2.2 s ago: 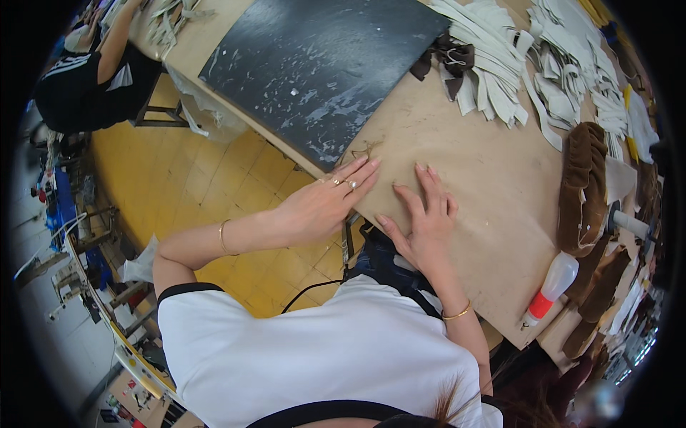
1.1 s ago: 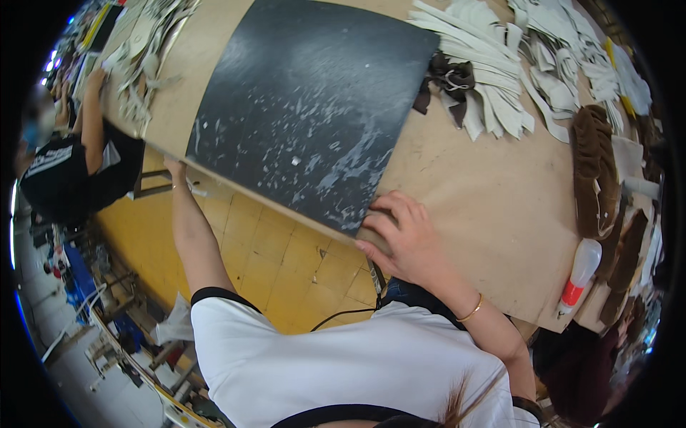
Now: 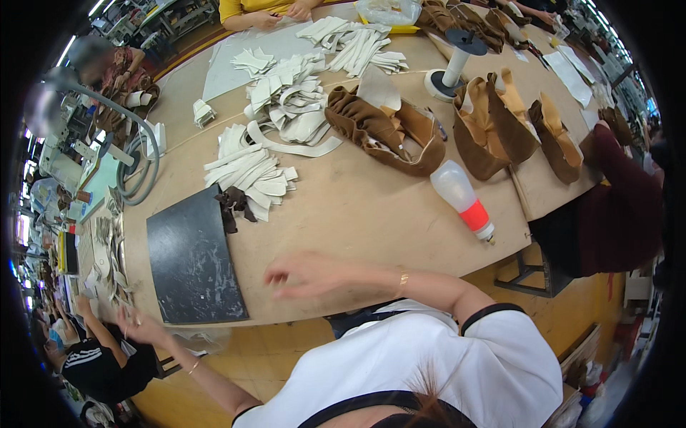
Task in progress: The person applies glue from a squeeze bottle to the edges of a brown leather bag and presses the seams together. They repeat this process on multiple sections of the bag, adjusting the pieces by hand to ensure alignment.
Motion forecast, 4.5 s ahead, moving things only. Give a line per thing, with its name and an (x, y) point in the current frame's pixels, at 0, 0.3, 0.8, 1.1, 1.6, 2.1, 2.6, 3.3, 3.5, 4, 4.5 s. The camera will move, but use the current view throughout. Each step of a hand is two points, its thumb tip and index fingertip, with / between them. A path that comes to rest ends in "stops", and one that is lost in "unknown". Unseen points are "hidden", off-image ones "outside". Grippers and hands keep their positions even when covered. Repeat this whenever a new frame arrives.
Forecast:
brown leather piece with white lining: (381, 128) (373, 124) (390, 131) (472, 122) (349, 235) (349, 235) (349, 235) (351, 235) (350, 223) (344, 193) (345, 214)
stack of nested brown leather pieces: (399, 137) (395, 133) (372, 153) (323, 201) (267, 132) (375, 116) stops
left hand: (131, 308)/(124, 304) (350, 175)/(349, 172) (360, 155)/(341, 153) (297, 223)/(286, 202) (194, 137)/(209, 122) (332, 104)/(323, 95) (358, 190)/(335, 163) (329, 222)/(341, 195) (344, 200)/(348, 197) (393, 228)/(364, 192) (375, 239)/(330, 185)
right hand: (279, 291)/(276, 278) (395, 147)/(411, 136) (406, 128)/(404, 139) (497, 83)/(492, 81) (415, 247)/(384, 237) (596, 357)/(558, 389) (582, 342)/(558, 356) (526, 255)/(496, 246) (421, 209)/(427, 192) (396, 213)/(404, 197) (399, 254)/(398, 234)

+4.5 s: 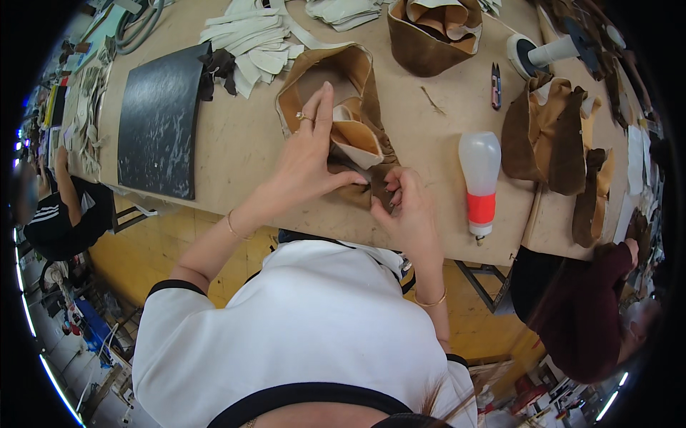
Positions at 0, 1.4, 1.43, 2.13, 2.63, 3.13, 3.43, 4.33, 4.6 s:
brown leather piece with white lining: (341, 123) (352, 133) (350, 132) (339, 137) (342, 133) (351, 123) stops
blue and red thread snips: (496, 87) (496, 87) (496, 87) (486, 78) (469, 184) (422, 151) (405, 172) (391, 169) (393, 170)
left hand: (360, 169)/(335, 86) (348, 139)/(367, 127) (346, 149)/(367, 137) (358, 193)/(358, 185) (368, 185)/(373, 174) (374, 154)/(375, 150) (375, 135)/(372, 140) (380, 141)/(381, 143) (379, 141)/(379, 145)
right hand: (379, 199)/(389, 177) (416, 184)/(419, 150) (418, 181)/(418, 149) (480, 81)/(490, 82) (476, 155)/(451, 144) (429, 136)/(415, 141) (397, 164)/(396, 152) (376, 156)/(380, 151) (378, 155)/(383, 148)

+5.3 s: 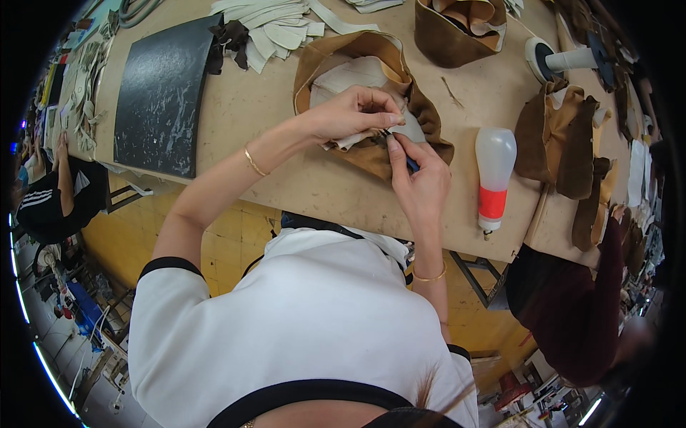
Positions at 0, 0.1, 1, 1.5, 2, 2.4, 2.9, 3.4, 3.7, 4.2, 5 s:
brown leather piece with white lining: (368, 102) (367, 102) (365, 105) (378, 116) (385, 119) (386, 119) (384, 119) (384, 119) (388, 114) (382, 117) (383, 110)
blue and red thread snips: (403, 153) (403, 152) (499, 93) (500, 105) stops
left hand: (398, 120)/(399, 124) (399, 120)/(399, 124) (214, 91)/(217, 77) (291, 73)/(300, 68) (211, 73)/(204, 66) (206, 75)/(215, 66) (211, 77)/(209, 67) (194, 73)/(173, 67) (382, 129)/(348, 60) (395, 128)/(366, 95) (398, 103)/(398, 93)
right hand: (395, 141)/(399, 136) (395, 139)/(397, 134) (496, 89)/(515, 81) (436, 114)/(441, 123) (443, 119)/(445, 129) (443, 119)/(447, 131) (442, 117)/(446, 127) (442, 118)/(446, 127) (439, 117)/(442, 123) (443, 116)/(448, 126) (391, 139)/(429, 116)

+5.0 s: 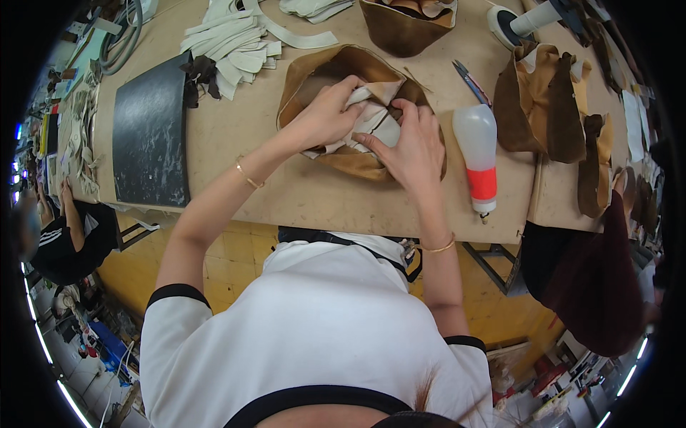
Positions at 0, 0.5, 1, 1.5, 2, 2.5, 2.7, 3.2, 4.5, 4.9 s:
brown leather piece with white lining: (356, 112) (356, 123) (361, 128) (356, 128) (356, 131) (353, 131) (352, 133) (353, 134) (377, 109) (360, 101)
glue squeeze bottle with red band: (478, 158) (478, 158) (477, 147) (465, 100) (449, 90) (426, 98) (428, 103) (432, 101) (465, 153) (427, 103)
left hand: (364, 102)/(364, 92) (380, 120)/(368, 114) (380, 106)/(373, 104) (381, 104)/(374, 104) (385, 104)/(377, 105) (382, 105)/(379, 101) (383, 107)/(380, 105) (383, 109)/(380, 105) (396, 110)/(392, 94) (349, 133)/(325, 131)
right hand: (364, 139)/(400, 108) (365, 159)/(399, 109) (463, 167)/(492, 154) (409, 104)/(442, 85) (405, 84)/(433, 75) (386, 101)/(414, 87) (383, 108)/(417, 89) (389, 108)/(415, 91) (409, 132)/(447, 118) (375, 108)/(407, 88)

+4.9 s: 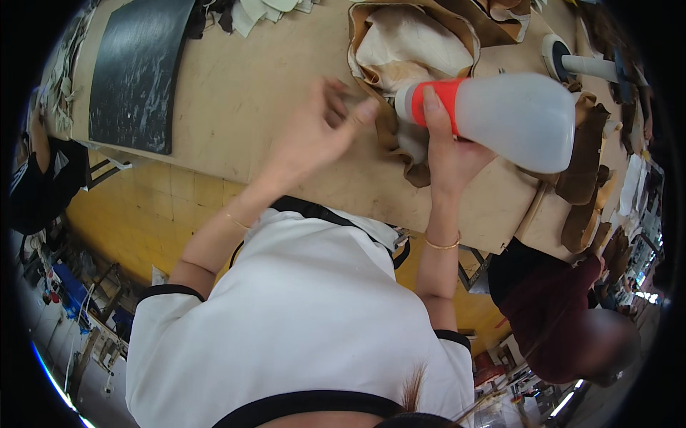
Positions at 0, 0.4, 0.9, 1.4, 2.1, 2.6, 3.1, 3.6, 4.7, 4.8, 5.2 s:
brown leather piece with white lining: (407, 80) (399, 84) (396, 80) (399, 79) (405, 84) (402, 85) (417, 94) (418, 99) stops
glue squeeze bottle with red band: (488, 116) (486, 88) (476, 92) (466, 106) (487, 108) (509, 103) (503, 113) (511, 141) (493, 155) (498, 157) (492, 156)
left hand: (383, 110)/(350, 98) (374, 112)/(374, 116) (368, 104)/(370, 114) (373, 93)/(372, 106) (357, 82)/(351, 68) (444, 71)/(455, 71) (439, 70)/(448, 74) (429, 71)/(440, 76) (443, 83)/(460, 91) stops
right hand: (424, 95)/(461, 85) (426, 78)/(453, 74) (413, 93)/(439, 80) (406, 114)/(430, 98) (446, 109)/(453, 102) (445, 83)/(484, 78) (448, 107)/(476, 98) (460, 123)/(490, 118) (441, 154)/(468, 146) (446, 152)/(473, 144) (441, 154)/(465, 147)

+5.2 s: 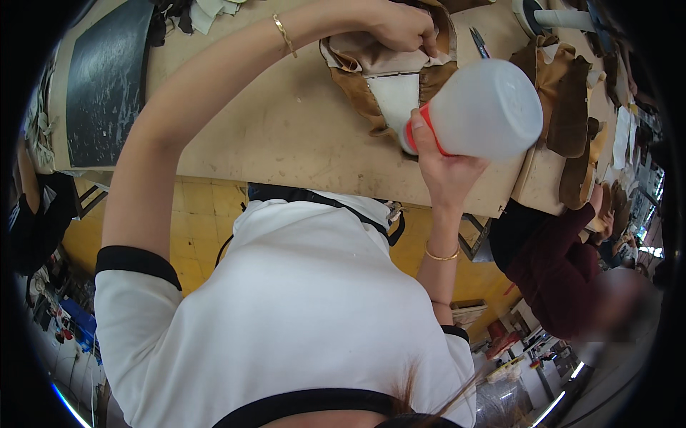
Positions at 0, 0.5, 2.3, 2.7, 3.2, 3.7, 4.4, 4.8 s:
brown leather piece with white lining: (390, 70) (388, 69) (384, 77) (384, 56) (376, 43) (378, 46) (347, 73) (349, 78)
glue squeeze bottle with red band: (475, 112) (472, 103) (505, 128) (491, 65) (454, 63) (459, 76) (490, 110) (485, 101)
left hand: (414, 46)/(433, 55) (415, 46)/(425, 54) (374, 70)/(358, 49) (386, 24)/(361, 37) (382, 20)/(370, 32) (392, 20)/(374, 37) (332, 42)/(337, 58) (342, 39)/(342, 45)
right hand: (420, 118)/(445, 107) (412, 117)/(438, 104) (428, 115)/(470, 95) (425, 42)/(460, 32) (386, 57)/(421, 42) (388, 69)/(418, 52) (417, 69)/(473, 64) (404, 66)/(451, 52)

